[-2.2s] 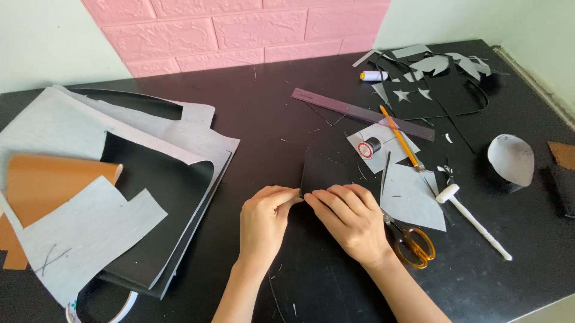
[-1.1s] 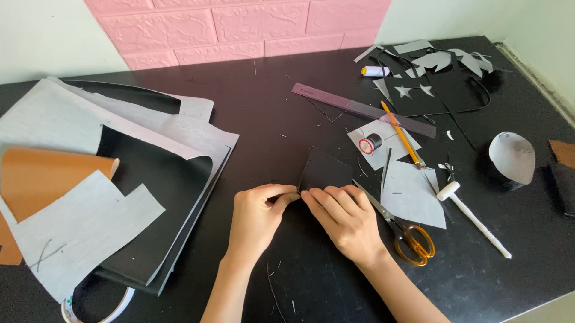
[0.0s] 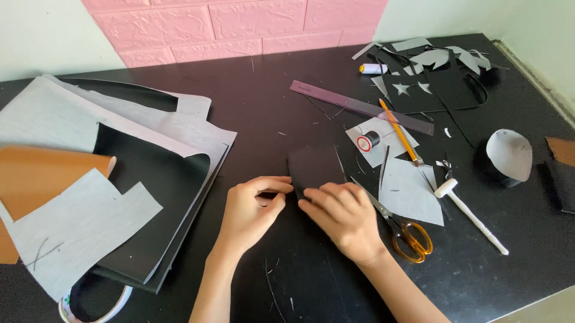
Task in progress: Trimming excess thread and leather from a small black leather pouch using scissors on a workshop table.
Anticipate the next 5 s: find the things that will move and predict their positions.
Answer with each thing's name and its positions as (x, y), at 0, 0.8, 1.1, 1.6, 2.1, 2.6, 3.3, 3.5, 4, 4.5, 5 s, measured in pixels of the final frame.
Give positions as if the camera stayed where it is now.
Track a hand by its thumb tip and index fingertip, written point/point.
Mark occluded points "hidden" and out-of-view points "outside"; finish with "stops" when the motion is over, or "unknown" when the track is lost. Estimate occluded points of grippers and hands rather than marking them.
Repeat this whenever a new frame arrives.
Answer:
small black leather pouch: (317, 174) (332, 181) (308, 209) (303, 204) (300, 199) (290, 185) (286, 179) (286, 178) (287, 181) (289, 177) (288, 176)
sewing needle with thread: hidden hidden (325, 178) (318, 179) (318, 171) (314, 170) (308, 174) (307, 173) (311, 177) stops
left hand: (281, 197)/(292, 189) (263, 167)/(266, 154) (298, 185)/(303, 181) (297, 183)/(297, 174) (302, 183)/(307, 175) (298, 177)/(310, 181) (304, 186)/(309, 185) (303, 186)/(310, 188) (301, 188)/(311, 191) (304, 193)/(316, 188) (300, 191)/(312, 186)
right hand: (311, 205)/(302, 203) (363, 168)/(365, 155) (330, 182)/(324, 173) (337, 178)/(328, 172) (323, 184)/(320, 178) (317, 188)/(317, 185) (317, 189)/(316, 183) (316, 190)/(316, 183) (314, 192)/(316, 188) stops

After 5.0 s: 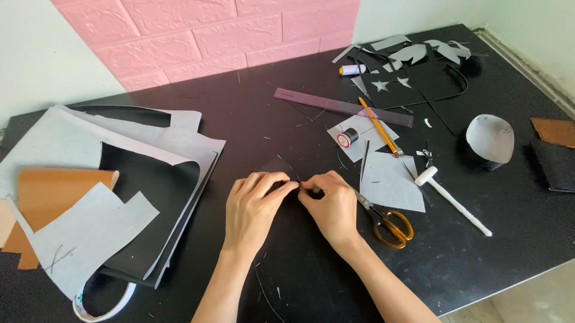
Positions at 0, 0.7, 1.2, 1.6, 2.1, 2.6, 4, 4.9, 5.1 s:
sewing needle with thread: (296, 175) (300, 177) (299, 177) (302, 178) (302, 182) (302, 187) (299, 182) (303, 179) (316, 173)
left hand: (284, 190)/(295, 185) (281, 187)/(297, 184) (279, 190)/(298, 188) (284, 192)/(300, 191) (282, 197)/(304, 191) (279, 198)/(299, 196) (274, 195)/(297, 197) (286, 192)/(298, 194) (294, 190)/(304, 191)
right hand: (302, 188)/(304, 186) (304, 189)/(306, 185) (305, 188)/(305, 183) (309, 188)/(306, 184) (318, 182)/(311, 181) (308, 191)/(306, 191) (305, 189)/(303, 190) (304, 188)/(302, 185) (313, 180)/(310, 180)

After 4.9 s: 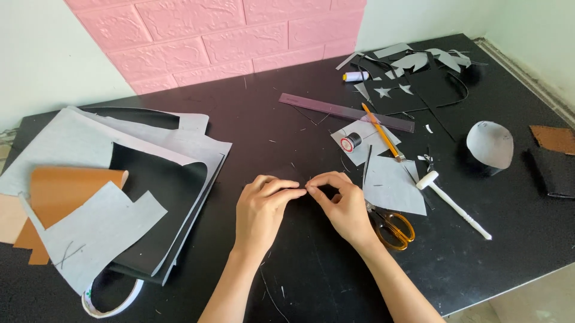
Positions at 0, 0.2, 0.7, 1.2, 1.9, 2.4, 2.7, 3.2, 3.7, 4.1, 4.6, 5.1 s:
small black leather pouch: (281, 181) (287, 183) (287, 194) (293, 195) (300, 198) (314, 222) (318, 233) (307, 264) (293, 229) (289, 225) (300, 230) (302, 229)
sewing needle with thread: (308, 180) (321, 174) (318, 172) (323, 173) (397, 152) (400, 157) (405, 158) (378, 166) (297, 151) stops
left hand: (291, 192)/(303, 195) (299, 191)/(309, 191) (291, 189)/(301, 191) (295, 192)/(307, 192) (306, 195)/(311, 196) (316, 198)/(317, 191) (325, 208)/(325, 198) (323, 241)/(328, 231) (299, 201)/(297, 191) (294, 193)/(292, 186) (305, 202)/(305, 193) (307, 202)/(308, 190)
right hand: (308, 189)/(307, 186) (318, 181)/(315, 181) (309, 180)/(304, 179) (314, 182)/(312, 182) (395, 151)/(390, 151) (404, 152)/(398, 150) (412, 153)/(406, 152) (382, 156)/(375, 157) (340, 176)/(333, 148) (302, 195)/(302, 189) (323, 182)/(320, 185) (321, 182)/(320, 183)

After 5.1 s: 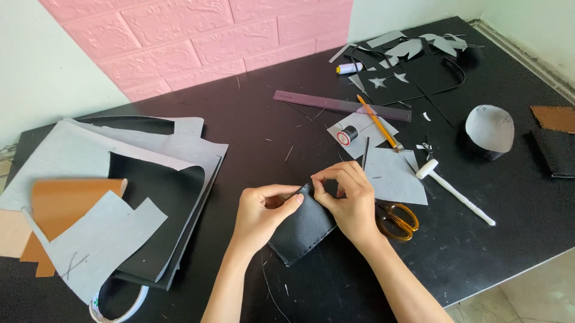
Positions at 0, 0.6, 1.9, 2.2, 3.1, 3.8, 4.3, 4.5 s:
small black leather pouch: (300, 226) (301, 239) (307, 264) (306, 266) (307, 271) (303, 249) (295, 228) (297, 229)
sewing needle with thread: (288, 153) (299, 175) (328, 174) (333, 171) (353, 148) hidden hidden hidden
left hand: (304, 199)/(304, 187) (304, 211)/(308, 199) (321, 241)/(324, 233) (325, 246)/(329, 235) (327, 250)/(332, 240) (317, 221)/(316, 226) (301, 195)/(303, 190) (304, 198)/(306, 190)
right hand: (316, 178)/(315, 179) (317, 172)/(318, 175) (323, 170)/(319, 177) (328, 166)/(324, 173) (356, 156)/(346, 161) (322, 177)/(315, 159) (305, 191)/(302, 180) (307, 189)/(307, 183)

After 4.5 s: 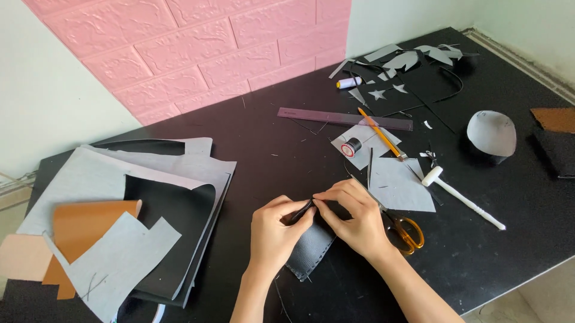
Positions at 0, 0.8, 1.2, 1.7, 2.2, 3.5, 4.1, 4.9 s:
small black leather pouch: (308, 241) (318, 247) (320, 247) (323, 250) (321, 239) (302, 255) (290, 246) (290, 261)
left hand: (313, 211)/(315, 202) (320, 213)/(322, 213) (319, 212)/(323, 213) (325, 217)/(313, 234) (312, 212)/(320, 208) (319, 223)/(314, 241) (298, 214)/(303, 212) (299, 228)/(310, 218)
right hand: (316, 202)/(316, 196) (322, 197)/(315, 203) (321, 197)/(316, 204) (325, 193)/(322, 200) (321, 203)/(300, 205) (335, 187)/(343, 201) (331, 185)/(325, 186) (407, 233)/(410, 210)

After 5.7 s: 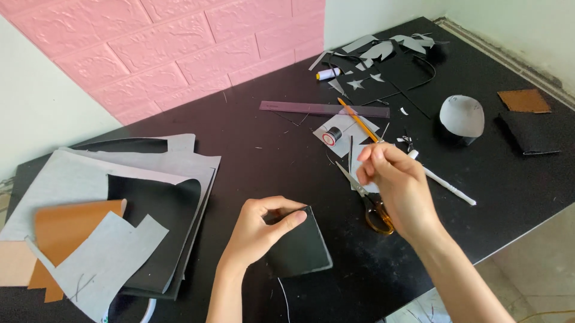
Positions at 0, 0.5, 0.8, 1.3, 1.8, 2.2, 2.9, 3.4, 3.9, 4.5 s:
small black leather pouch: (297, 244) (292, 258) (292, 258) (298, 256) (307, 251) (304, 249) (310, 235) (312, 234) (309, 233) (308, 230)
sewing needle with thread: (385, 133) (327, 221) (321, 216) (319, 217) (318, 203) (338, 169) (335, 208) (336, 211) (324, 208) (319, 203)
left hand: (305, 214)/(310, 212) (306, 221)/(309, 225) (308, 221)/(310, 225) (311, 222)/(314, 222) (318, 220)/(320, 219) (316, 218)/(317, 219) (310, 217)/(314, 211) (312, 215)/(312, 211) (313, 213)/(311, 208) (312, 214)/(309, 203)
right hand: (376, 151)/(360, 166) (357, 209)/(329, 202) (343, 215)/(334, 211) (348, 209)/(336, 215) (325, 213)/(314, 204) (347, 188)/(328, 191) (349, 222)/(341, 213) (360, 213)/(345, 190) (338, 216)/(330, 208) (333, 219)/(324, 207)

